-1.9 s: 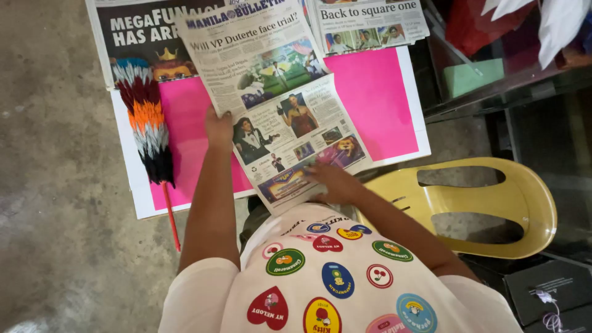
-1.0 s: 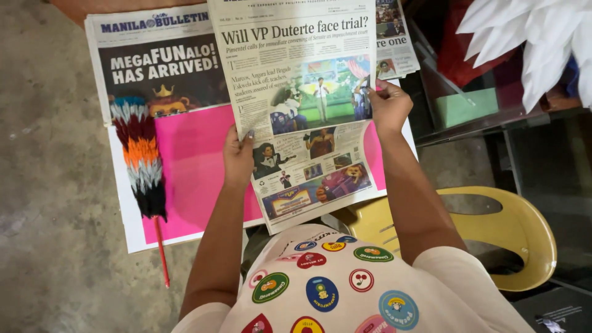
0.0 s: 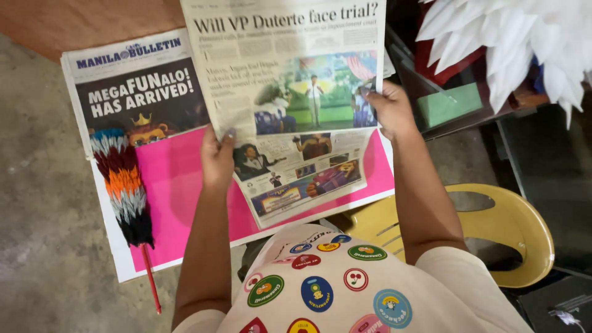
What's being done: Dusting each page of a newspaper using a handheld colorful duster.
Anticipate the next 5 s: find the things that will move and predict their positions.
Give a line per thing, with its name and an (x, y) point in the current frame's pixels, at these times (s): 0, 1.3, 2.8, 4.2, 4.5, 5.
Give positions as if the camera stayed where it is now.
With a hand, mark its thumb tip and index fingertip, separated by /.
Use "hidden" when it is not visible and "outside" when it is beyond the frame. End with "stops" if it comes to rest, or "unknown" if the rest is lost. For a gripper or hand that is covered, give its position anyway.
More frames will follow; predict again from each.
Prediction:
multicolored yarn duster with red handle: (127, 199) (127, 199) (127, 199) (165, 199) (239, 187) (189, 122)
newspaper with 'Will VP Duterte face trial?' front page: (296, 102) (251, 111) (267, 119) (244, 125) stops
left hand: (230, 134)/(227, 120) (98, 90)/(95, 86) (276, 172)/(267, 143) (213, 266)/(210, 270) (241, 259)/(238, 262) (213, 193)/(217, 200)
right hand: (367, 95)/(364, 89) (402, 50)/(383, 4) (355, 129)/(366, 107) (294, 178)/(287, 160) (293, 176)/(287, 159) (296, 183)/(289, 165)

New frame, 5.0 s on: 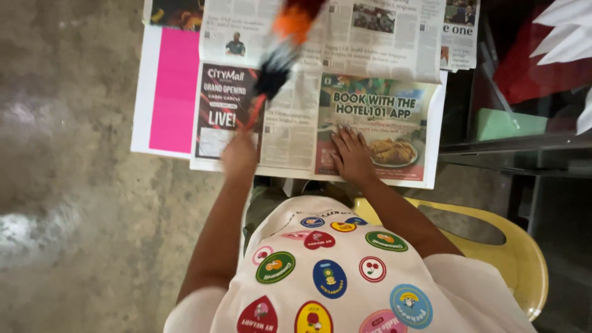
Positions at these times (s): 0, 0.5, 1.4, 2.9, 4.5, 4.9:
multicolored yarn duster with red handle: (285, 44) (217, 11) (367, 82) (345, 51) (210, 68) (183, 75)
left hand: (246, 136)/(248, 144) (204, 110)/(200, 111) (314, 170)/(316, 151) (319, 173)/(318, 140) (208, 140)/(201, 128) (179, 136)/(163, 134)
right hand: (332, 154)/(331, 134) (328, 151)/(327, 131) (347, 158)/(346, 156) (345, 141)/(349, 114) (405, 159)/(417, 154) (421, 167)/(430, 167)

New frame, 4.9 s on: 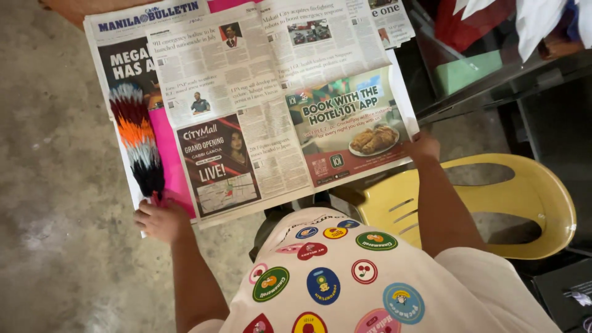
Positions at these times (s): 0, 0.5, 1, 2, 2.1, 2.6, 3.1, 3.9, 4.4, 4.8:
multicolored yarn duster with red handle: (140, 148) (129, 150) (129, 150) (129, 150) (129, 150) (129, 150) (222, 139) (261, 167) (203, 103) (168, 89)
newspaper with 'Will VP Duterte face trial?' front page: (282, 95) (286, 98) (281, 99) (275, 99) (274, 98) (252, 101) stops
left hand: (165, 197)/(150, 201) (258, 195)/(243, 174) (256, 191)/(242, 171) (179, 163)/(174, 170) (182, 168)/(176, 171) (161, 199)/(137, 210) (230, 228)/(228, 223) (240, 245)/(239, 240) (211, 196)/(203, 188) (182, 165)/(175, 157)
right hand: (402, 145)/(412, 142) (419, 140)/(420, 137) (393, 120)/(394, 113) (302, 151)/(293, 129) (299, 155)/(288, 133) (295, 156)/(287, 134) (292, 152)/(287, 132) (296, 153)/(290, 131) (298, 155)/(289, 135) (298, 161)/(290, 140)

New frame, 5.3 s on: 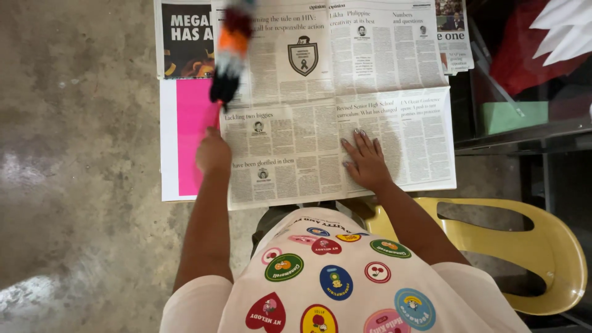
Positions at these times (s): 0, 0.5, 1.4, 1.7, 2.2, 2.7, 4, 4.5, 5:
multicolored yarn duster with red handle: (230, 59) (352, 63) (375, 47) (421, 67) (372, 148) (355, 158) (191, 103) (198, 106) (198, 106)
left hand: (219, 140)/(211, 131) (309, 170)/(308, 156) (284, 171)/(277, 144) (285, 170)/(278, 144) (290, 170)/(281, 144) (290, 171)/(281, 144) (191, 164)/(177, 159) (256, 164)/(240, 141) (255, 163)/(240, 140)
right hand: (345, 164)/(343, 142) (318, 146)/(319, 140) (377, 134)/(380, 109) (405, 144)/(411, 119) (393, 224)/(386, 208) (388, 231)/(384, 210) (437, 160)/(448, 155) (442, 160)/(451, 158) (444, 155)/(451, 159)

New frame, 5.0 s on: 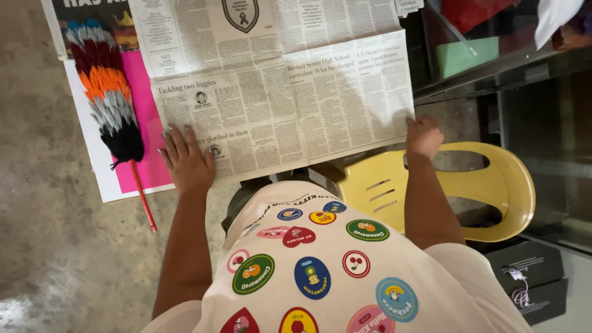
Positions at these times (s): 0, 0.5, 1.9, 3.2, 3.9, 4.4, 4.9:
multicolored yarn duster with red handle: (111, 105) (111, 105) (111, 105) (254, 146) (226, 40) (212, 46) (185, 20)
left hand: (210, 151)/(188, 128) (218, 142)/(195, 122) (151, 167)/(120, 176) (220, 220)/(218, 219) (196, 128)/(195, 124) (185, 134)/(184, 133) (209, 139)/(220, 137)
right hand: (409, 119)/(416, 123) (371, 95)/(374, 78) (296, 124)/(289, 100) (304, 121)/(302, 103) (309, 126)/(305, 104) (309, 128)/(304, 107) (293, 130)/(289, 109)

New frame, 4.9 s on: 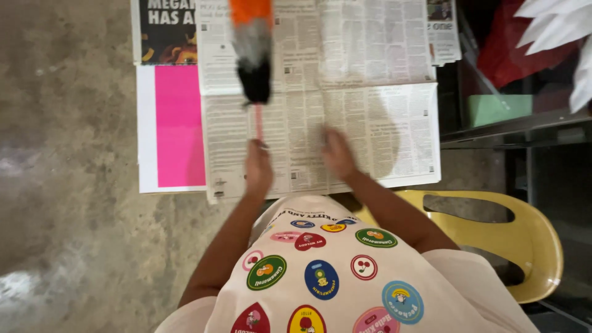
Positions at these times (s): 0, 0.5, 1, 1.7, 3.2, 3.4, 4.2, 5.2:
multicolored yarn duster with red handle: (253, 37) (350, 45) (425, 50) (394, 116) (161, 84) (169, 87) stops
newspaper with 'Will VP Duterte face trial?' front page: (320, 90) (320, 90) (320, 90) (320, 90) (320, 90) (320, 90) (325, 76) (327, 78)
left hand: (248, 144)/(259, 143) (265, 157)/(258, 132) (264, 162)/(257, 137) (266, 166)/(258, 141) (170, 138)/(156, 132) (206, 140)/(185, 119) (265, 145)/(252, 121) (311, 117)/(301, 108)
right hand: (324, 145)/(323, 126) (353, 126)/(356, 100) (409, 129)/(415, 100) (393, 202)/(396, 186) (430, 151)/(443, 150) (428, 153)/(439, 152) (437, 148)/(438, 145) (314, 137)/(313, 122)

